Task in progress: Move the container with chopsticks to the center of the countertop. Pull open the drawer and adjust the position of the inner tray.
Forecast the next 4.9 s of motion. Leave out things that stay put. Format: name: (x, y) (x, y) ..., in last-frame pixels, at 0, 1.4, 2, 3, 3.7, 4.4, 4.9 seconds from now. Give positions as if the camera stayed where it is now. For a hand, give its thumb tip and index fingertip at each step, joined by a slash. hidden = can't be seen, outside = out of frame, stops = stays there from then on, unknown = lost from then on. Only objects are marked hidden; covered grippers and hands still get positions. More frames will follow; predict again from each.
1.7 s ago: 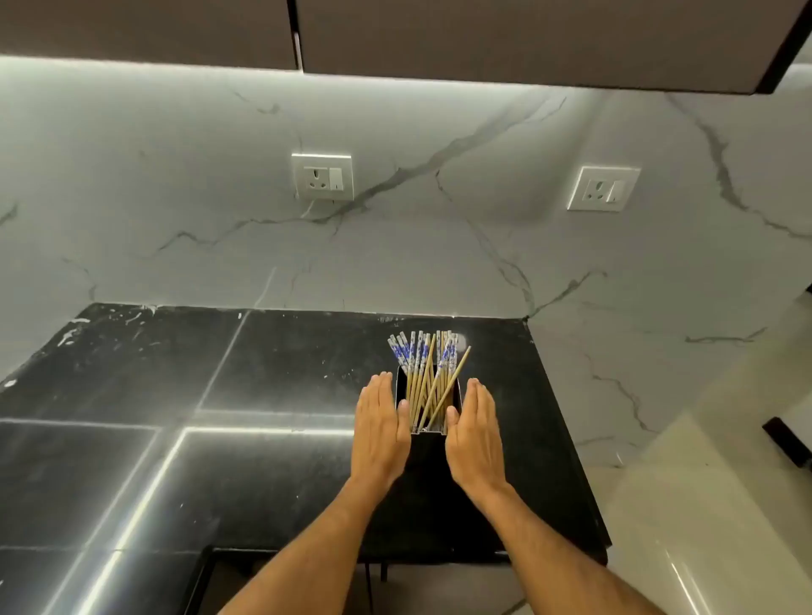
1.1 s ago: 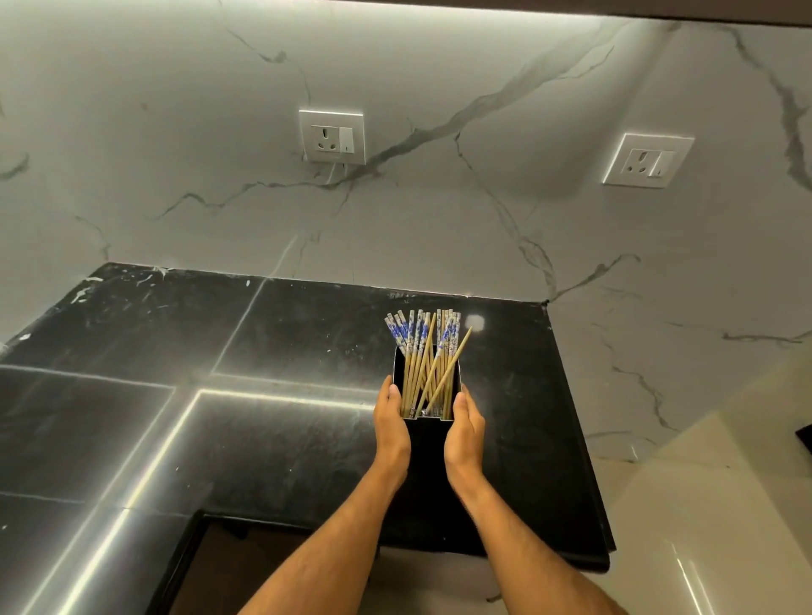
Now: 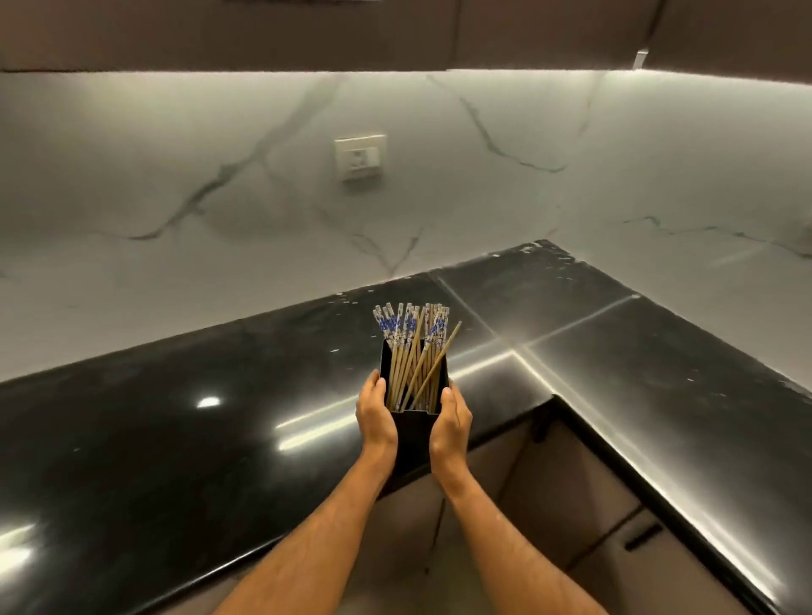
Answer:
black chopstick container: (414, 393) (12, 491) (12, 502) (18, 498) stops
left hand: (382, 383)/(389, 374) outside outside outside outside outside outside
right hand: (447, 390)/(426, 374) (27, 478)/(21, 463) (14, 485)/(45, 464) outside outside outside outside

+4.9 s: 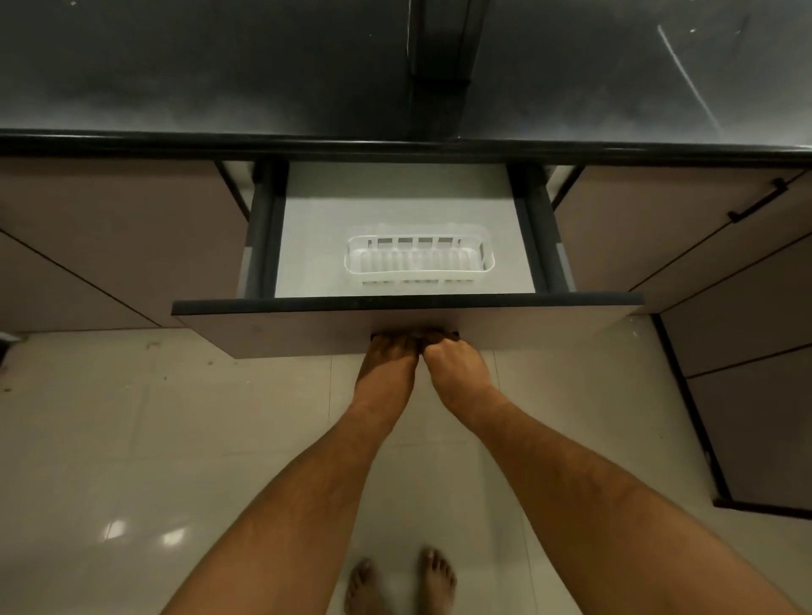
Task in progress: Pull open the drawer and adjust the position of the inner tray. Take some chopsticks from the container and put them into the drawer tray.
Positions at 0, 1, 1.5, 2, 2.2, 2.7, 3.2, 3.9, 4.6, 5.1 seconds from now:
brown drawer with white interior: (406, 251) (410, 309) (413, 302) stops
clear plastic tray: (419, 255) (419, 255) (419, 255) (419, 255) (419, 255) (429, 341) (430, 337) (443, 305) hidden hidden
left hand: (412, 368)/(418, 329) (413, 476)/(422, 436) (430, 489)/(443, 480) (395, 367)/(401, 362) (368, 347)/(376, 340) (352, 352)/(354, 350) (354, 349)/(352, 347) (424, 35)/(400, 11) outside outside
right hand: (429, 363)/(425, 356) (442, 484)/(425, 451) (476, 487)/(454, 463) (504, 381)/(503, 366) (514, 342)/(507, 334) (506, 345)/(505, 344) (507, 346)/(503, 341) (515, 42)/(536, 6) outside outside

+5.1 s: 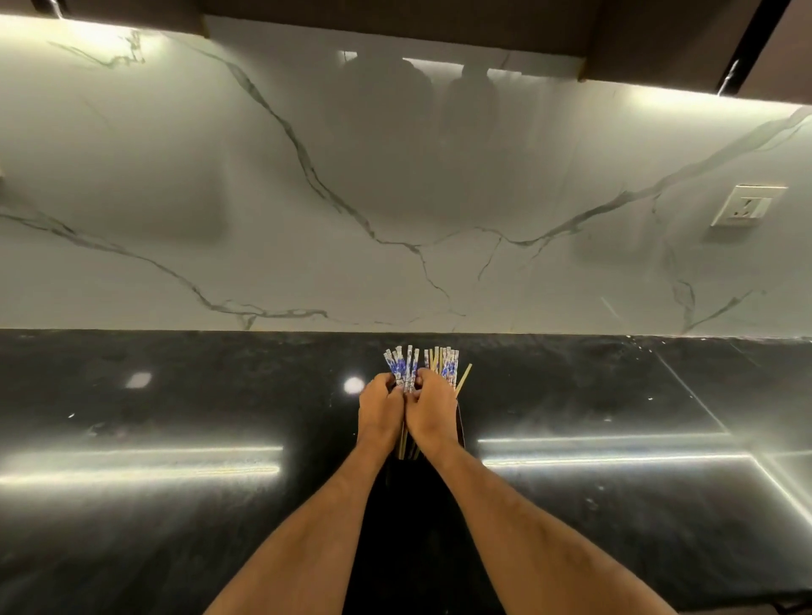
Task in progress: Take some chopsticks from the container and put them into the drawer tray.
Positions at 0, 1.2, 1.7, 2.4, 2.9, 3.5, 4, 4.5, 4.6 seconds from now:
bunch of blue-patterned wooden chopsticks: (406, 396) (413, 394) (420, 390) (452, 377) (488, 436) (504, 463) (509, 479) (497, 520) (487, 537)
left hand: (397, 389)/(406, 387) (387, 383)/(393, 370) (389, 388)/(388, 370) (450, 393)/(465, 397) (479, 440)/(494, 440) (487, 465)/(506, 465) (491, 481)/(509, 479) (479, 516)/(485, 519) (462, 531)/(466, 533)
right hand: (414, 387)/(407, 387) (405, 378)/(406, 377) (406, 373)/(413, 372) (441, 330)/(465, 268) (460, 371)/(482, 296) (479, 384)/(495, 318) (488, 392)/(501, 337) (503, 432)/(530, 367) (509, 446)/(550, 368)

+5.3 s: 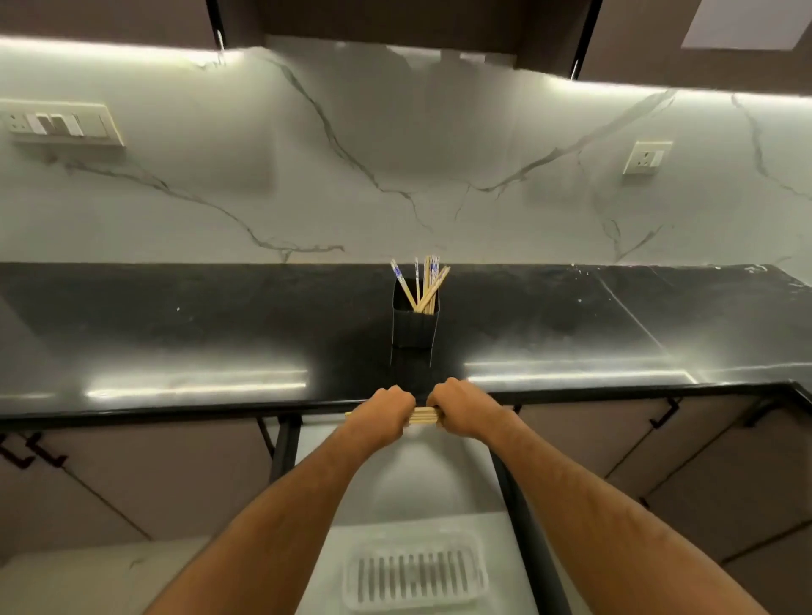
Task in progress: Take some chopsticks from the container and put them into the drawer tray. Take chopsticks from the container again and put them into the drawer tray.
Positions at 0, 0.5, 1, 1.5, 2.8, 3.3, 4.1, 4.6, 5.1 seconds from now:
clear plastic tray: (415, 572) (415, 572) (415, 572) (415, 572) (415, 572) (414, 567) (414, 553) (414, 553) hidden
bunch of blue-patterned wooden chopsticks: (421, 416) (432, 509) (417, 550) (413, 577) (417, 574) (417, 574) (417, 574) (417, 574) hidden
left hand: (400, 423)/(404, 418) (404, 506)/(412, 511) (384, 558)/(393, 571) (393, 585)/(395, 584) (354, 524)/(354, 516) (335, 564)/(344, 579) (346, 491)/(346, 501) (394, 337)/(382, 327) (410, 278)/(404, 276)
right hand: (440, 415)/(434, 417) (461, 505)/(457, 512) (454, 544)/(445, 553) (436, 575)/(430, 577) (484, 518)/(472, 513) (489, 540)/(482, 559) (456, 479)/(465, 484) (445, 348)/(458, 332) (438, 281)/(443, 277)

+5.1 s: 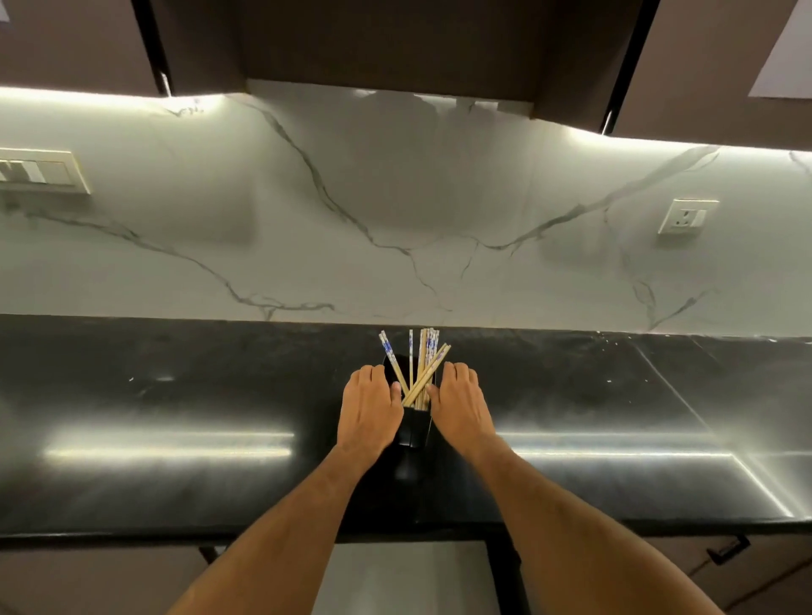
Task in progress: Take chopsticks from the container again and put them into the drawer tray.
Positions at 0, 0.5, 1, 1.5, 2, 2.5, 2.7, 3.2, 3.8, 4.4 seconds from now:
bunch of blue-patterned wooden chopsticks: hidden hidden (407, 374) (398, 373) (401, 378) (405, 371) (405, 357) (409, 328) (412, 362) (418, 380)
left hand: (394, 379)/(388, 374) (389, 356)/(387, 356) (388, 341)/(391, 351) (394, 335)/(402, 337) (400, 351)/(410, 347) (412, 362)/(413, 354) (412, 346)/(421, 347) (418, 311)/(428, 311) (424, 336)/(434, 332) (425, 346)/(444, 353)
right hand: (431, 382)/(439, 375) (436, 352)/(452, 339) (430, 343)/(433, 335) (398, 341)/(401, 315) (403, 347)/(398, 332) (402, 342)/(402, 330) (403, 322)/(402, 305) (421, 282)/(426, 259) (427, 305)/(437, 303) (439, 314)/(441, 306)

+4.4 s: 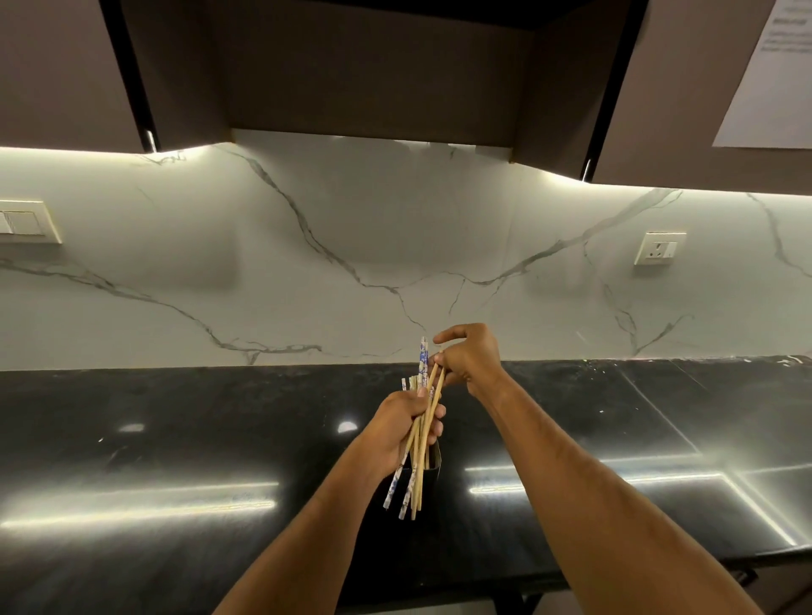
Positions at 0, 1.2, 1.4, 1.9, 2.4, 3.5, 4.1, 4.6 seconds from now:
bunch of blue-patterned wooden chopsticks: (417, 429) (400, 399) (396, 406) (382, 397) (395, 392) (431, 446) (441, 470) (446, 488)
left hand: (424, 392)/(443, 398) (393, 388)/(401, 385) (385, 401)/(391, 396) (369, 387)/(375, 377) (384, 375)/(393, 368) (436, 424)/(447, 425) (450, 453)/(460, 452) (455, 495)/(458, 494)
right hand: (435, 357)/(437, 350) (456, 369)/(462, 364) (451, 371)/(457, 367) (448, 394)/(444, 388) (471, 403)/(429, 418) (424, 385)/(434, 357) (446, 413)/(451, 380) (467, 433)/(475, 400)

